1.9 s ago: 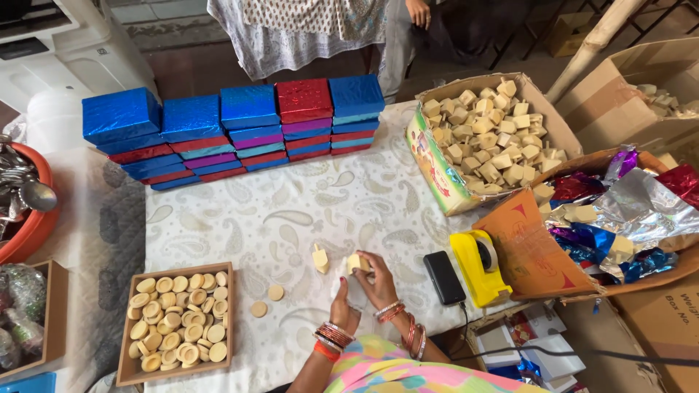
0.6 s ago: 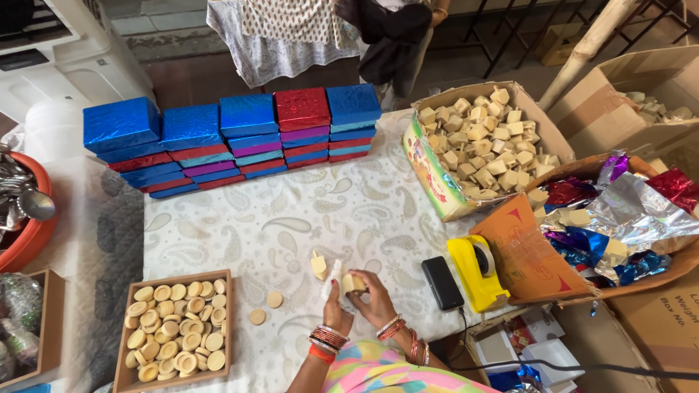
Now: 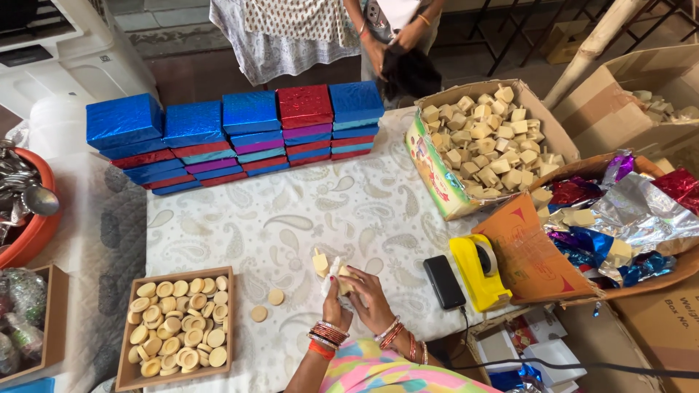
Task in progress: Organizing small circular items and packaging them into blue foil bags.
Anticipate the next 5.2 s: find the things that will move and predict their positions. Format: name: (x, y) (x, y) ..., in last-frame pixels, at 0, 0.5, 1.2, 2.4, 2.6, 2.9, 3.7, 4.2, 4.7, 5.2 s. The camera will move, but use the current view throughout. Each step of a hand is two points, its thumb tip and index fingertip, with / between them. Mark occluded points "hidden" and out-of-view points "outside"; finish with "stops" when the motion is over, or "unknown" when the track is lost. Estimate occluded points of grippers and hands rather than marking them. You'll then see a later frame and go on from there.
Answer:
wooden dreidel (spinning top): (346, 281) (347, 284) (346, 284) (351, 274) (359, 266) (346, 277) (353, 267) (353, 269) (357, 262) (360, 262)
right hand: (350, 296)/(341, 276) (350, 292)/(349, 270) (349, 293)/(348, 268) (354, 282)/(349, 261) (358, 274)/(361, 250) (346, 287)/(348, 263) (348, 275)/(354, 254) (348, 278)/(354, 256) (353, 271)/(358, 250) (353, 269)/(360, 249)

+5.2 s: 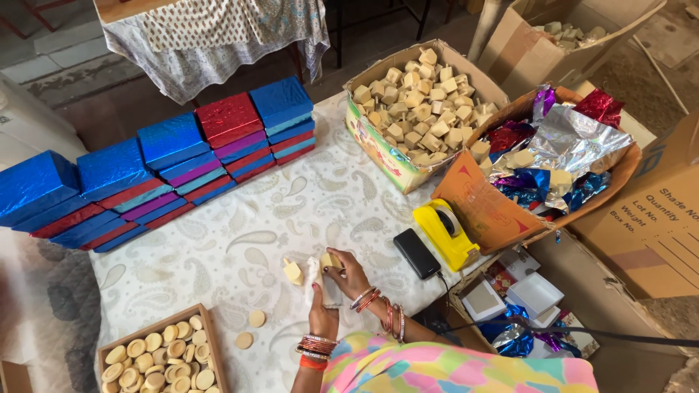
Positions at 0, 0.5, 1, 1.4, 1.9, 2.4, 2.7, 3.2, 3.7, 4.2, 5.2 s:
wooden dreidel (spinning top): (330, 261) (329, 260) (331, 260) (326, 273) (325, 268) (327, 261) (324, 269) (323, 286) (323, 294) (323, 297) (340, 260)
right hand: (326, 270)/(327, 249) (326, 270)/(328, 249) (330, 270)/(328, 250) (328, 288)/(318, 269) (330, 273)/(328, 252) (330, 269)/(331, 248) (329, 280)/(326, 257) (331, 299)/(320, 276) (330, 302)/(319, 279) (334, 304)/(323, 281) (344, 267)/(340, 245)

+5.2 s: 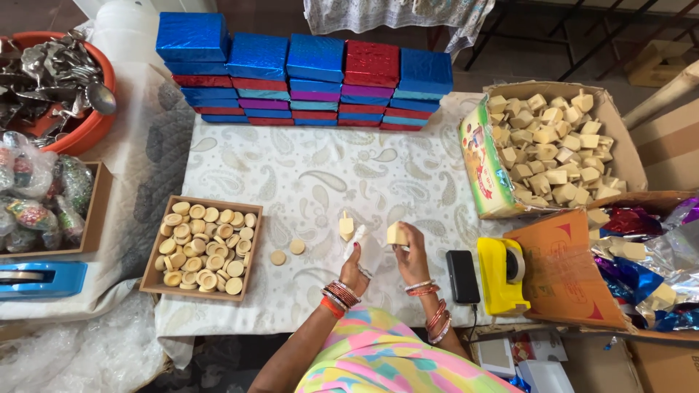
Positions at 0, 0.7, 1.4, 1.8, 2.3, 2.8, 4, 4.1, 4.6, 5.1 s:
wooden dreidel (spinning top): (396, 235) (368, 253) (368, 247) (367, 254) (367, 253) (372, 249) (369, 252) (374, 245) (377, 249) (373, 251)
right hand: (396, 243)/(404, 222) (374, 261)/(375, 240) (369, 260)/(372, 239) (373, 262)/(378, 240) (373, 261)/(377, 240) (376, 258)/(381, 237) (371, 262)/(376, 239) (373, 256)/(378, 234) (370, 261)/(375, 237) (366, 268)/(366, 244)

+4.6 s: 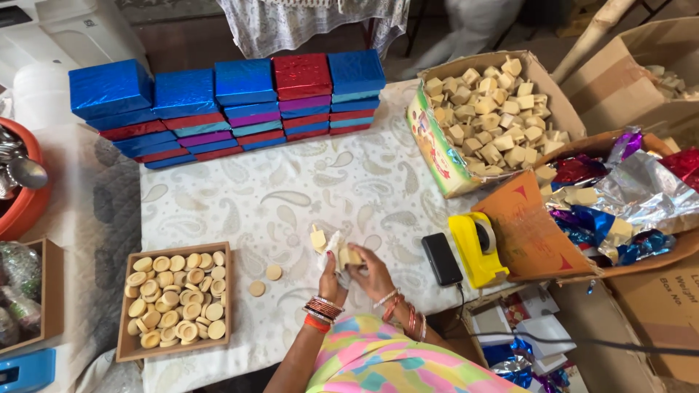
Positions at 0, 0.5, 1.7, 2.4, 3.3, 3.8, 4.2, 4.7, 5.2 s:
wooden dreidel (spinning top): (351, 257) (346, 260) (349, 259) (362, 234) (341, 266) (344, 265) (353, 249) (361, 244) (362, 242)
right hand: (346, 270)/(347, 246) (344, 278)/(338, 256) (350, 272)/(348, 246) (360, 245)/(362, 221) (343, 275)/(339, 251) (348, 270)/(347, 248) (355, 252)/(357, 234) (362, 251)/(366, 230) (362, 251)/(364, 229)

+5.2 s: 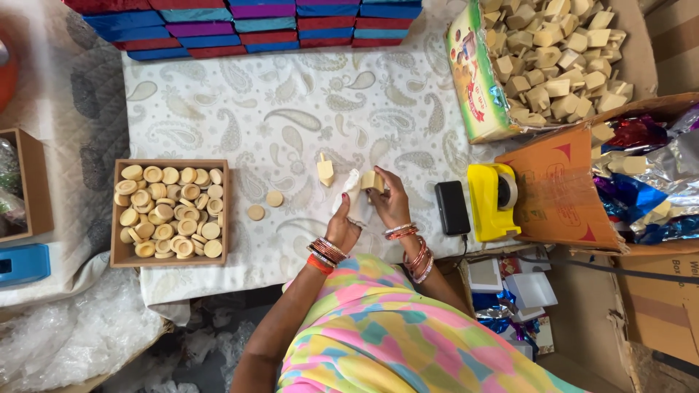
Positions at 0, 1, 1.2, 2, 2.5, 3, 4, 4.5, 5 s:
wooden dreidel (spinning top): (371, 181) (365, 180) (353, 198) (362, 185) (361, 196) (354, 202) (355, 193) (364, 182) (365, 185)
right hand: (369, 190)/(375, 167) (362, 189)/(369, 168) (357, 207)/(361, 182) (359, 197)/(363, 174) (356, 209)/(359, 184) (352, 214)/(356, 184) (360, 202)/(362, 178) (368, 193)/(372, 169) (368, 186)/(369, 169)

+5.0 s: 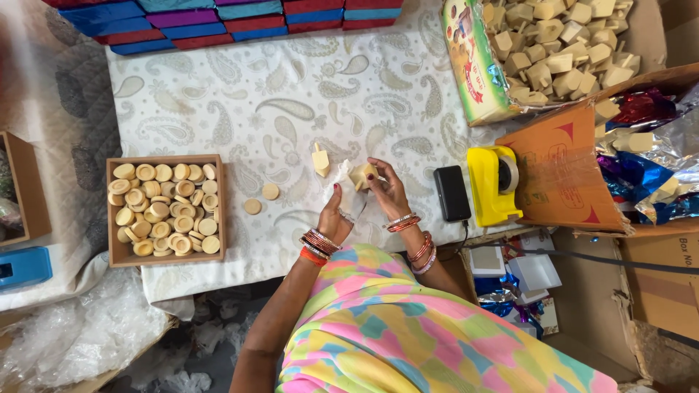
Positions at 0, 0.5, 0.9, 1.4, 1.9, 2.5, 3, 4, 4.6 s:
wooden dreidel (spinning top): (363, 177) (352, 192) (353, 188) (357, 181) (364, 178) (358, 197) (361, 183) (368, 179) (360, 185)
right hand: (366, 177)/(367, 160) (349, 202)/(353, 179) (351, 200)/(357, 172) (360, 189)/(364, 165) (364, 184)/(372, 160) (354, 211)/(354, 182) (365, 188)/(365, 167) (361, 185)/(366, 166) (355, 192)/(357, 169)

